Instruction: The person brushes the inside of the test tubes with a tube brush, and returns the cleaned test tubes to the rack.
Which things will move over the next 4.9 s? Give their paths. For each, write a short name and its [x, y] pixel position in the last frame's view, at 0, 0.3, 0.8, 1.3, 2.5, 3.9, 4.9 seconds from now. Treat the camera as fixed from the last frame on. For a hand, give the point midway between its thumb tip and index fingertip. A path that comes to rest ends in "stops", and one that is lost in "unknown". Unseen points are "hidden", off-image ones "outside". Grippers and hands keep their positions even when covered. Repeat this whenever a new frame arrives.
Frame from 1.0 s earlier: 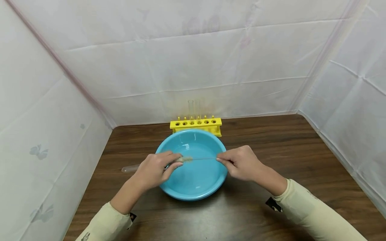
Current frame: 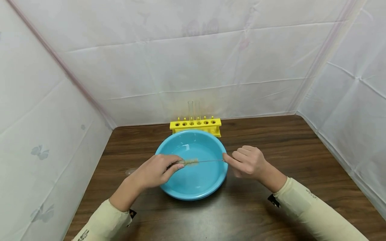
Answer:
clear glass test tube: [154, 168] [155, 167] [151, 164] [159, 161] [161, 164] [152, 169] [157, 165]
wire tube brush with tan bristles: [202, 161] [201, 160] [197, 162] [187, 164] [171, 164] [198, 164] [194, 163]
left hand: [179, 168] [178, 168] [178, 167] [186, 165] [189, 167] [173, 172] [183, 168]
right hand: [222, 157] [221, 157] [210, 168] [202, 171] [192, 169] [218, 161] [209, 166]

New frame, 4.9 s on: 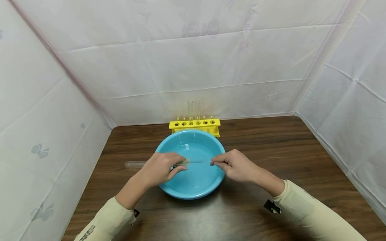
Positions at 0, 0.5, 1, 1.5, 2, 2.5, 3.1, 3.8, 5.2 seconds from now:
clear glass test tube: [156, 164] [165, 162] [167, 163] [165, 167] [164, 169] [152, 169] [150, 174] [149, 172] [162, 173]
wire tube brush with tan bristles: [193, 162] [181, 164] [175, 164] [172, 166] [173, 169] [193, 164] [199, 168] [198, 164] [168, 172]
left hand: [182, 168] [191, 167] [193, 167] [192, 169] [193, 173] [179, 167] [177, 175] [175, 170] [189, 173]
right hand: [207, 166] [197, 169] [194, 168] [193, 171] [194, 173] [208, 166] [219, 165] [217, 163] [187, 174]

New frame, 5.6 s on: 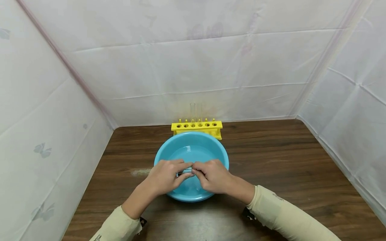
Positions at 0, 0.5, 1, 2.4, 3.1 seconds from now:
clear glass test tube: [162, 172] [160, 172] [144, 171] [129, 163] [163, 146]
wire tube brush with tan bristles: [168, 172] [172, 171] [194, 170] [205, 165] [202, 165]
left hand: [190, 172] [186, 172] [169, 171] [151, 157] [165, 128]
right hand: [189, 174] [192, 173] [210, 174] [214, 166] [210, 167]

